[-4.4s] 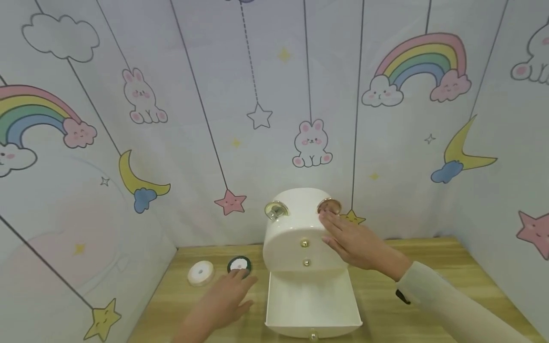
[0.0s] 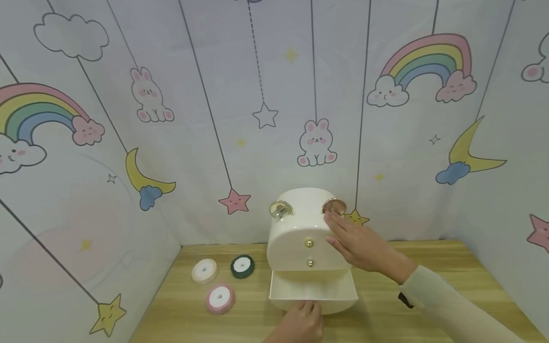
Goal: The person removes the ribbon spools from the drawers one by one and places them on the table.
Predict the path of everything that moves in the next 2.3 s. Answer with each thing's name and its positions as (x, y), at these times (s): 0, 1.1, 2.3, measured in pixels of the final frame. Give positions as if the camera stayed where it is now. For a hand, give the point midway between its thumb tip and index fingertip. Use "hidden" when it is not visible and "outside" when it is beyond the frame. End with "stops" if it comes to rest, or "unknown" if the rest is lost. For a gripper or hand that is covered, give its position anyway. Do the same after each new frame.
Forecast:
white drawer with gold knob: (313, 292) (312, 283) (310, 275)
left hand: (311, 315) (309, 291) (308, 278)

